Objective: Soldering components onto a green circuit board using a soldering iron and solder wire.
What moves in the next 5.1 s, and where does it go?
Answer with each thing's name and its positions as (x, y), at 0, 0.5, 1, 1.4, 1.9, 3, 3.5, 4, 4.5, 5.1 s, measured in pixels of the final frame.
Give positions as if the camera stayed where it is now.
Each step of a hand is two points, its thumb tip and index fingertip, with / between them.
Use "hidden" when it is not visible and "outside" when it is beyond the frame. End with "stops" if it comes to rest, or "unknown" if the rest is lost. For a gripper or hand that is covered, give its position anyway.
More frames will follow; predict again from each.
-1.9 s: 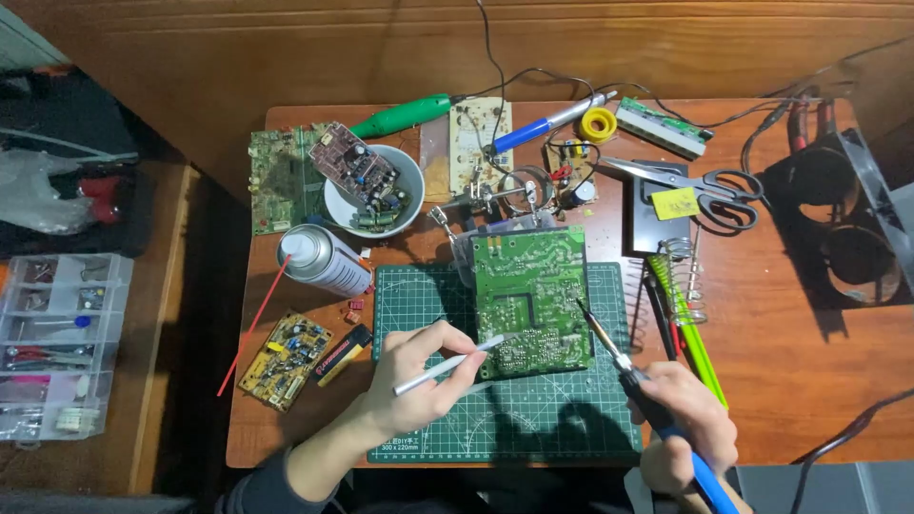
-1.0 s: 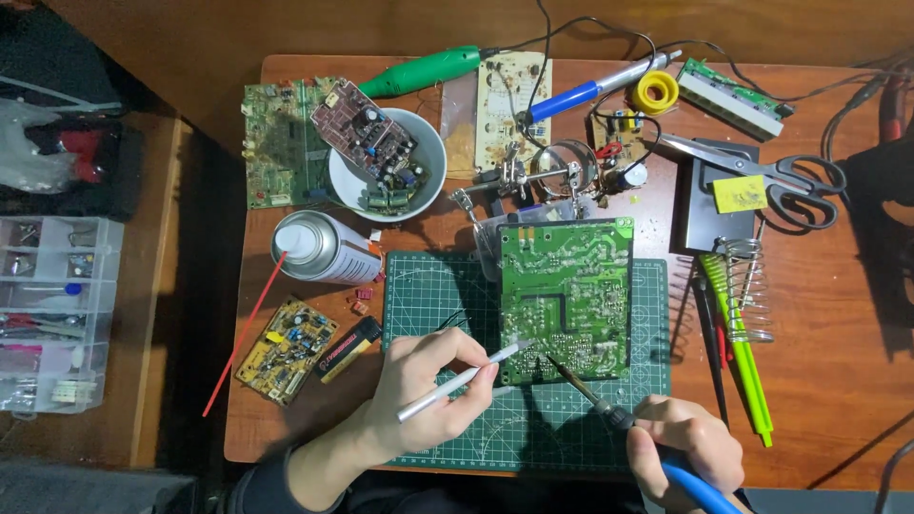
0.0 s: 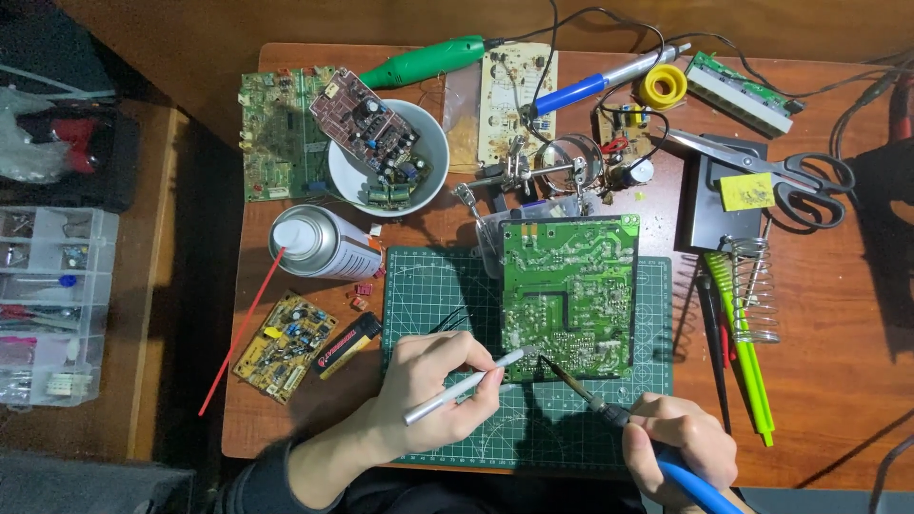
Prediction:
silver craft knife: (466, 384) (470, 378) (467, 376) (468, 372) (466, 373) (464, 373) (463, 369) stops

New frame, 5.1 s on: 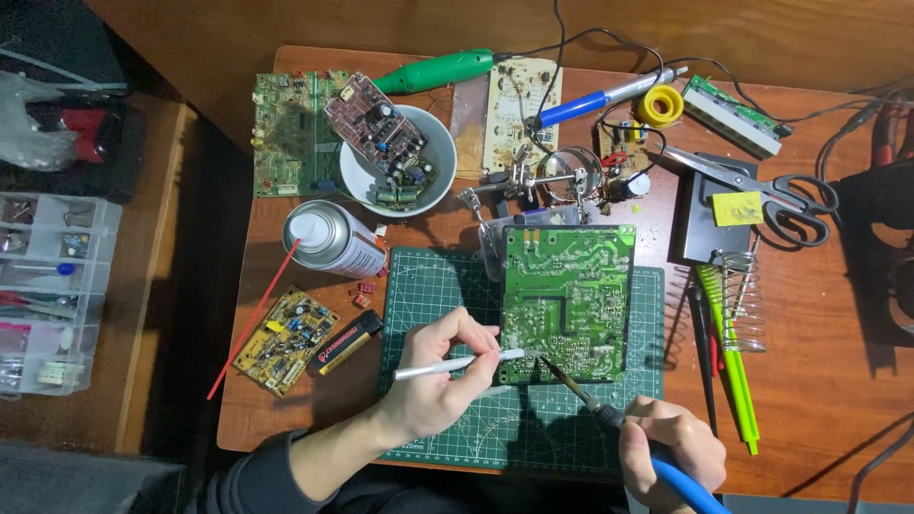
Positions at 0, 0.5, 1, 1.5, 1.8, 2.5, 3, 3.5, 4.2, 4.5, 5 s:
blue-handled soldering iron: (628, 431) (630, 430) (630, 429) (633, 431) (632, 431) (661, 439) (655, 449) (660, 447) (668, 446) (682, 438) (691, 453)
silver craft knife: (461, 363) (462, 364) (459, 367) (460, 366) (459, 366) (467, 378) (474, 389) (475, 390) (479, 406) (513, 451) (460, 412)
left hand: (498, 356)/(487, 361) (498, 357)/(488, 359) (496, 358)/(485, 363) (498, 356)/(484, 360) (497, 357)/(483, 362) (500, 374)/(485, 373) (506, 391)/(512, 374) (509, 387)/(509, 377) (505, 398)/(509, 395) (537, 438)/(546, 429) (464, 405)/(469, 397)
right hand: (627, 418)/(639, 450) (630, 418)/(644, 445) (628, 416)/(641, 440) (633, 424)/(647, 446) (632, 417)/(644, 439) (669, 429)/(676, 450) (666, 441)/(664, 456) (669, 442)/(674, 460) (678, 439)/(677, 451) (715, 453)/(710, 440) (724, 481)/(717, 451)

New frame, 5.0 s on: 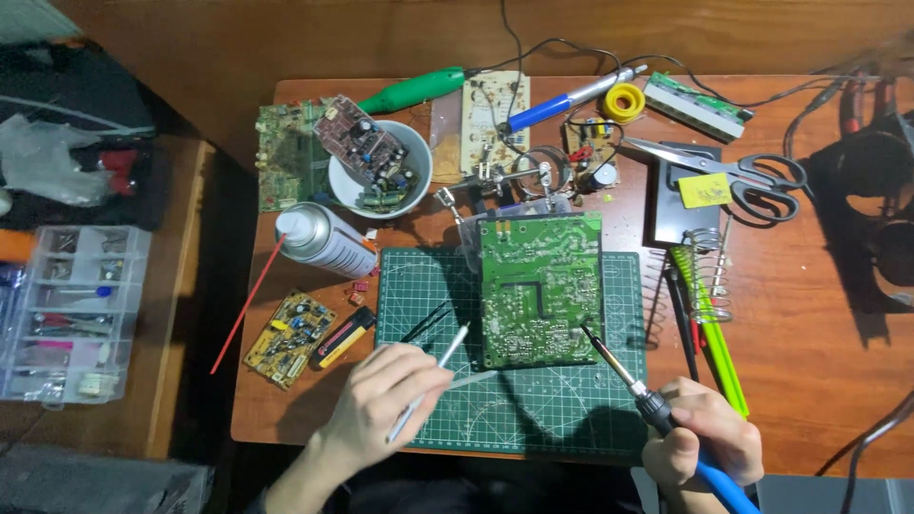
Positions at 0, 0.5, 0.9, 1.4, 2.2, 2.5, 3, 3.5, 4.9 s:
blue-handled soldering iron: (657, 414) (646, 415) (627, 413) (612, 406) (616, 402) (613, 404) (619, 408) stops
silver craft knife: (431, 380) (440, 367) (453, 324) stops
left hand: (445, 384)/(448, 376) (401, 369)/(455, 367) (423, 328)/(418, 311) (410, 322)/(413, 323) (433, 337)/(448, 321) (464, 343)/(469, 322) (478, 349)/(477, 341) stops
right hand: (686, 436)/(682, 412) (667, 419)/(663, 404) (617, 402)/(624, 414) (604, 397)/(617, 418) (610, 388)/(622, 414) (608, 393)/(620, 417) (620, 400)/(629, 418) stops

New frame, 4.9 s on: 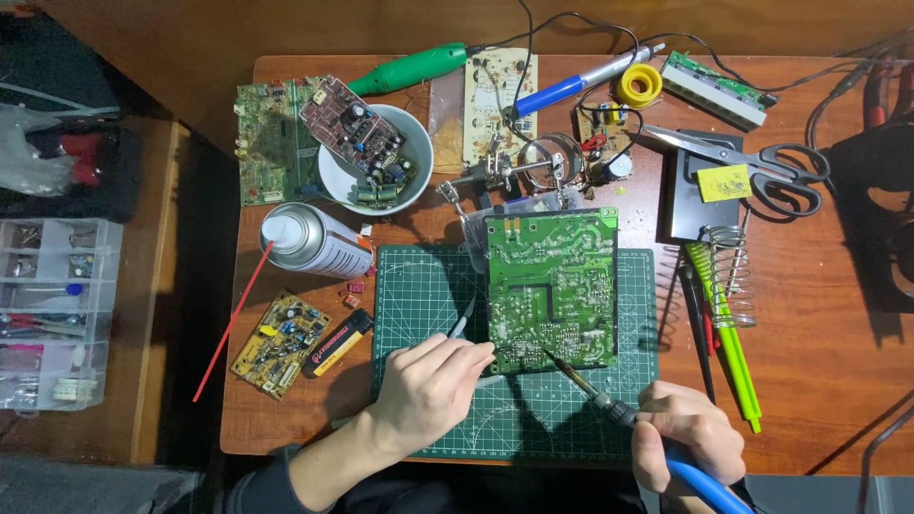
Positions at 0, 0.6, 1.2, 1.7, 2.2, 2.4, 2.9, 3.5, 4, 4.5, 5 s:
blue-handled soldering iron: (641, 425) (640, 426) (650, 431) (634, 413) (630, 409) (630, 409) (628, 408) (628, 409) (623, 410) (619, 407) (615, 405)
right hand: (641, 418)/(650, 436) (638, 420)/(648, 436) (649, 419)/(659, 437) (624, 401)/(631, 415) (623, 406)/(633, 418) (623, 406)/(633, 418) (620, 404)/(629, 415) (621, 405)/(629, 413) (614, 399)/(623, 412) (605, 395)/(617, 414) (604, 394)/(615, 415)

